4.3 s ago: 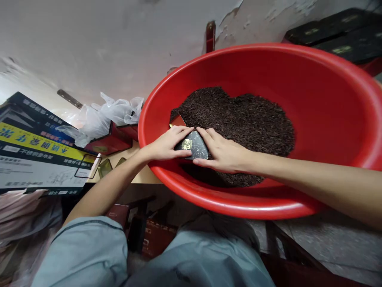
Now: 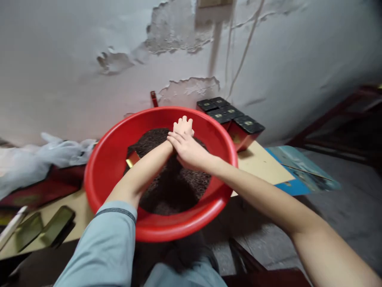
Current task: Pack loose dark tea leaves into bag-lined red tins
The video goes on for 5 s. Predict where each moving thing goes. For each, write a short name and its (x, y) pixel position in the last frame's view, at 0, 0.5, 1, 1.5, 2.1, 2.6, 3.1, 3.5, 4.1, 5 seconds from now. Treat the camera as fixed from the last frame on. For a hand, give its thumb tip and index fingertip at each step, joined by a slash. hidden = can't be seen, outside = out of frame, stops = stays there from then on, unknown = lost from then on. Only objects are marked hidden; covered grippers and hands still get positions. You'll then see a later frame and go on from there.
left hand: (190, 129)/(191, 124) (143, 154)/(143, 148) (137, 154)/(137, 150) (139, 159)/(137, 152) (136, 160)/(135, 153) (138, 162)/(135, 153) (137, 161)/(135, 151) (136, 138)/(141, 137) (127, 134)/(129, 131) (127, 133)/(129, 131)
right hand: (177, 152)/(164, 139) (156, 168)/(144, 160) (130, 197)/(113, 185) (129, 201)/(110, 188) (123, 212)/(103, 202) (126, 203)/(107, 193) (125, 208)/(106, 203) (128, 192)/(111, 177) (121, 200)/(102, 192) (126, 199)/(108, 208)

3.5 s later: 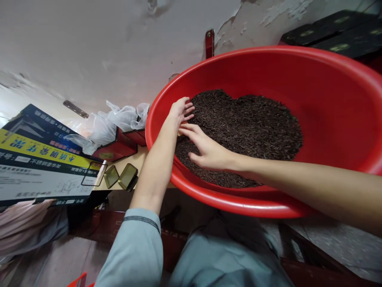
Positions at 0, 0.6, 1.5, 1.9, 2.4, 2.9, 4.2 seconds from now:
open red tea tin: (137, 137) (137, 137) (137, 137) (137, 137) (137, 137) (134, 141) (173, 121)
clear plastic liner bag: (134, 117) (134, 117) (134, 117) (134, 117) (134, 117) (125, 119) (154, 57)
left hand: (187, 99)/(191, 99) (178, 93)/(179, 91) (177, 92)/(178, 90) (180, 90)/(182, 89) (180, 90)/(181, 88) (133, 116)/(132, 115) (162, 151)/(149, 130)
right hand: (190, 156)/(172, 138) (185, 162)/(166, 152) (189, 162)/(175, 168) (190, 155)/(173, 155) (187, 168)/(173, 170) (153, 136)/(147, 135) (218, 106)/(209, 85)

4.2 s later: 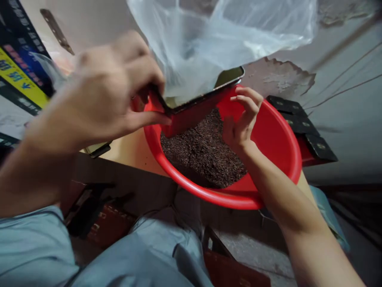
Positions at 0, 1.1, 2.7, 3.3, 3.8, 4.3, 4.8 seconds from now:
open red tea tin: (194, 104) (183, 149) (180, 158) (182, 159) (190, 150) (192, 153) (183, 150)
clear plastic liner bag: (209, 40) (190, 136) (204, 142) (199, 146) (199, 154) (195, 152) (188, 134)
left hand: (181, 120)/(172, 98) (177, 128)/(179, 127) (180, 134)/(198, 126) (174, 145)/(193, 131) (202, 179)/(203, 181) unknown
right hand: (228, 112)/(229, 93) (204, 136)/(197, 140) unknown

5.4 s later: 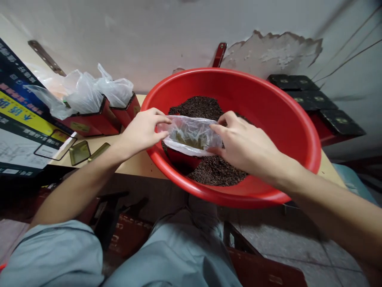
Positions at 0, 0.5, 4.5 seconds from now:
clear plastic liner bag: (190, 135) (187, 140) (192, 148)
left hand: (169, 130)/(172, 125) (170, 142)/(182, 133) (196, 132)/(196, 132)
right hand: (209, 145)/(210, 134) (201, 159)/(203, 140) (203, 167)/(204, 141)

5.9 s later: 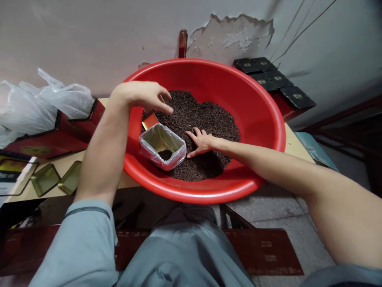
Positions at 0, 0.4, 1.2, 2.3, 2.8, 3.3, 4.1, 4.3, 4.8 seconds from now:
handful of dark tea leaves: hidden hidden (192, 128) (162, 117) (158, 125) (162, 127) (165, 137) hidden hidden
left hand: (169, 113)/(168, 102) (162, 110)/(161, 105) (155, 119)/(155, 116) (158, 120)/(156, 116) unknown
right hand: (186, 159)/(185, 132) (187, 162)/(185, 138) (189, 138)/(187, 128) (150, 112)/(156, 94) (144, 139)/(152, 116) (145, 134)/(149, 127) (146, 142)/(161, 143) (151, 129)/(155, 134) (169, 131)/(175, 107)

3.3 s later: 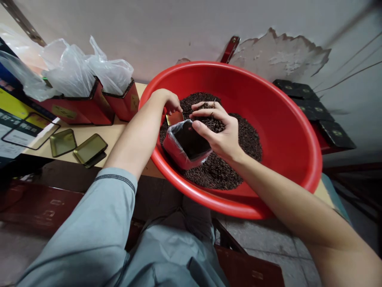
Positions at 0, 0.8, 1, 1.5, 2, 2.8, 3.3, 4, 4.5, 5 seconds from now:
handful of dark tea leaves: (208, 121) (204, 132) hidden hidden hidden hidden hidden hidden hidden hidden
handful of dark tea leaves: hidden hidden hidden hidden hidden hidden hidden (195, 121) (212, 114) (180, 131)
right hand: (191, 123)/(192, 118) (188, 132)/(194, 138) (199, 120)/(191, 127) (191, 130)/(203, 107) (186, 126)/(187, 112) (189, 128)/(188, 114) (190, 130)/(188, 116) (194, 127)/(191, 116) (205, 124)/(198, 110) (183, 138)/(178, 139)

